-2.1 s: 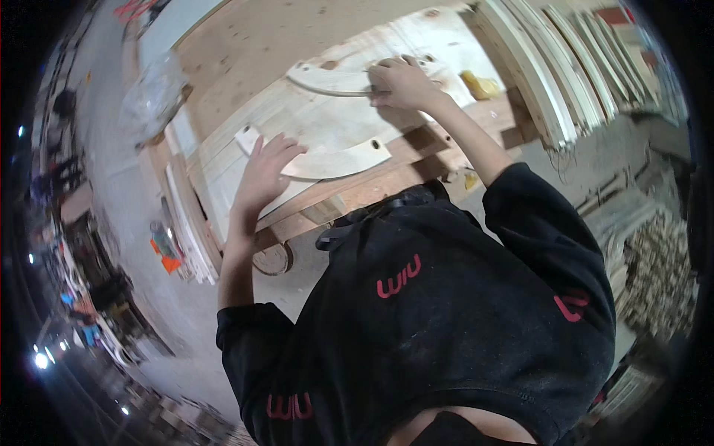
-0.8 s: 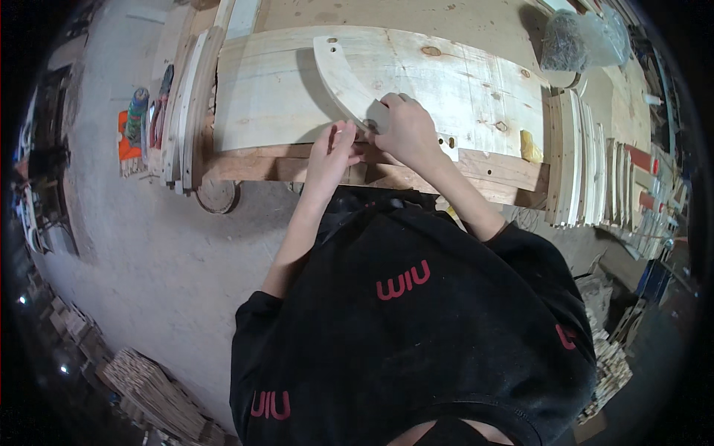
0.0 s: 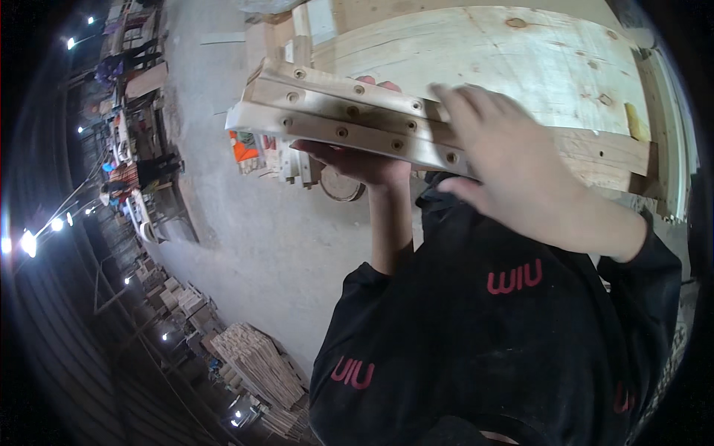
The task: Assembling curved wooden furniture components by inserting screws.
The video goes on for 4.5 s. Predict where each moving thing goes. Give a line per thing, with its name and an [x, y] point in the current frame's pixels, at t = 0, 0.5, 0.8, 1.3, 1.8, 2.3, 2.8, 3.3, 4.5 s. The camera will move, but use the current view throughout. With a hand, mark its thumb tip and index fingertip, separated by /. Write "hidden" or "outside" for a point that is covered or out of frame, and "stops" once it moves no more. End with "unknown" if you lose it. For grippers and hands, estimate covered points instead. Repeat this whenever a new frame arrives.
stack of curved wooden pieces: [357, 115] [299, 105] [294, 90] [383, 87] [395, 80] [398, 91] [401, 95] [403, 89] [398, 97]
left hand: [294, 141]/[315, 77] [240, 156]/[271, 50] [265, 82]/[261, 47] [331, 53]/[329, 34] [337, 47]/[347, 26] [339, 55]/[346, 31] [338, 59]/[347, 39] [310, 81]/[401, 31] [279, 95]/[333, 28]
right hand: [466, 166]/[453, 102] [451, 162]/[442, 96] [423, 143]/[421, 84] [430, 127]/[428, 107] [432, 118]/[434, 103] [431, 133]/[441, 114] [444, 144]/[443, 119] [456, 143]/[444, 119] [632, 107]/[648, 103]

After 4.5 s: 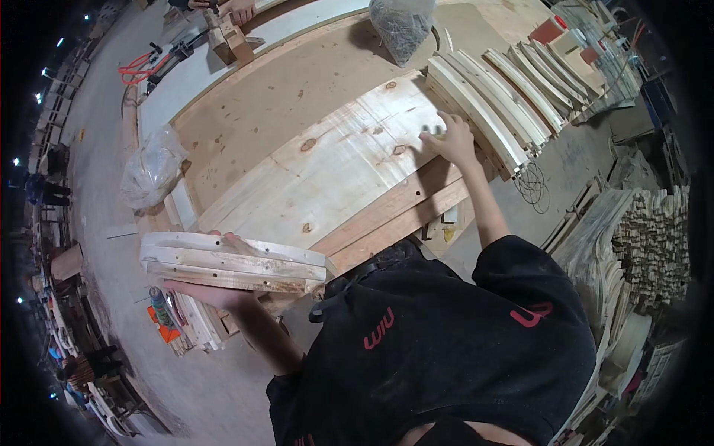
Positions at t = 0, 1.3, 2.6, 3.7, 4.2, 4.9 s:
stack of curved wooden pieces: [234, 263] [257, 223] [183, 274] [194, 275] [230, 226] [198, 254]
small yellow glue spreader: hidden [178, 220] [229, 286] [264, 280] [139, 243] [170, 275]
left hand: [168, 287]/[180, 234] [278, 249]/[275, 222] [192, 317]/[160, 288] [134, 335]/[131, 278] [217, 258]/[232, 204] [194, 294]/[203, 222]
right hand: [426, 132]/[438, 113] [205, 201]/[239, 197] [241, 277]/[258, 265] [277, 269]/[290, 257] [165, 208]/[186, 198] [191, 242]/[203, 231]

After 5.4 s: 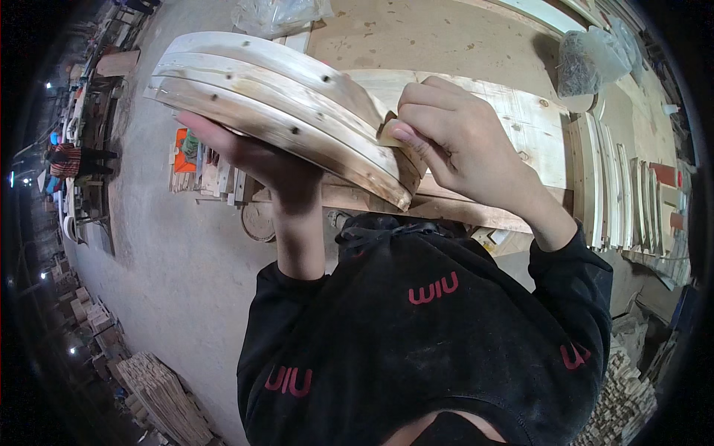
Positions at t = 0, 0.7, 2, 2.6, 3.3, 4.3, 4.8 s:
stack of curved wooden pieces: [296, 106] [285, 120] [399, 86] [311, 91] [279, 135] [280, 133] [353, 108]
small yellow glue spreader: [390, 134] [400, 153] outside [377, 80] [390, 153] [457, 137] [457, 137]
left hand: [193, 138]/[223, 65] [172, 116]/[213, 65] [366, 142]/[411, 102] [225, 113]/[273, 51] [171, 125]/[218, 69] [234, 100]/[284, 92] [283, 61]/[417, 68]
right hand: [396, 133]/[412, 130] [404, 157]/[419, 152] outside/[419, 4] [384, 85]/[404, 90] [397, 154]/[413, 153] [406, 144]/[385, 145] [412, 199]/[375, 171]

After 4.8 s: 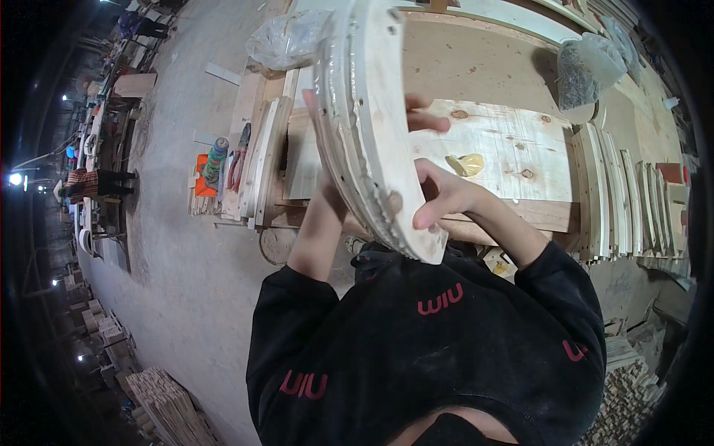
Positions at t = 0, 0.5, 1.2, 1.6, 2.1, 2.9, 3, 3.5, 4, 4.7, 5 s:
stack of curved wooden pieces: [359, 139] [388, 102] [390, 163] [382, 172] [379, 175] [397, 168] [398, 167] [394, 173] [389, 176] stops
left hand: [296, 98]/[414, 98] [390, 137]/[385, 95] [382, 167]/[371, 152] [367, 177]/[363, 163] [362, 181]/[371, 171] [389, 173]/[377, 162] [389, 174]/[378, 161] [379, 184]/[373, 167] [378, 185]/[370, 169] [373, 186]/[373, 168] [371, 187]/[371, 169]
right hand: [415, 219]/[382, 195] [434, 175]/[453, 129] [533, 79]/[543, 68] [595, 47]/[596, 46] [588, 63]/[588, 62] [588, 65]/[586, 59] [589, 67]/[587, 60] [590, 67]/[587, 58] [591, 69]/[588, 59] [594, 73]/[593, 64] [592, 72]/[591, 66]

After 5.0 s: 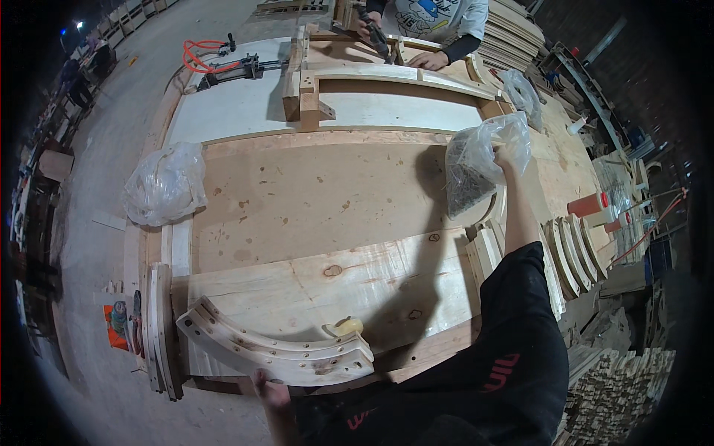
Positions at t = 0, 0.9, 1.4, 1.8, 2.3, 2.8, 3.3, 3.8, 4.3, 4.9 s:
stack of curved wooden pieces: [270, 357] [276, 366] [271, 374] [271, 374] [264, 372] [265, 365] [270, 353] [277, 353] [284, 353] hidden
handful of screws: hidden [439, 139] [296, 254] stops
left hand: [256, 375]/[254, 347] [258, 382]/[254, 355] [257, 390]/[252, 363] [256, 393]/[255, 365] [251, 390]/[255, 364] [264, 383]/[255, 361] [251, 373]/[258, 337] unknown
right hand: [487, 154]/[486, 147] [445, 131]/[445, 128] [317, 232]/[319, 230] [330, 167]/[326, 163] [290, 177]/[293, 169] [254, 202]/[253, 197] [213, 292]/[210, 284] [224, 297]/[217, 290] [231, 308]/[223, 302] [240, 293]/[235, 286]

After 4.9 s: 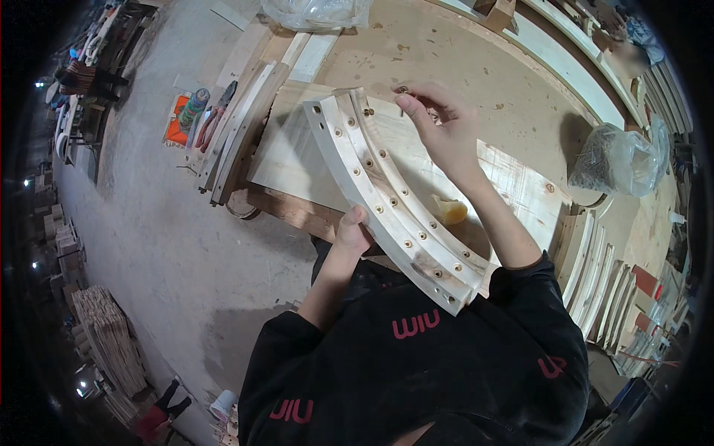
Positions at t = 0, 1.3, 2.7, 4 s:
stack of curved wooden pieces: hidden [398, 208] [375, 209] [371, 207]
right hand: [399, 106]/[397, 97] [385, 132]/[388, 120] [464, 122]/[451, 104] [471, 137]/[481, 122]

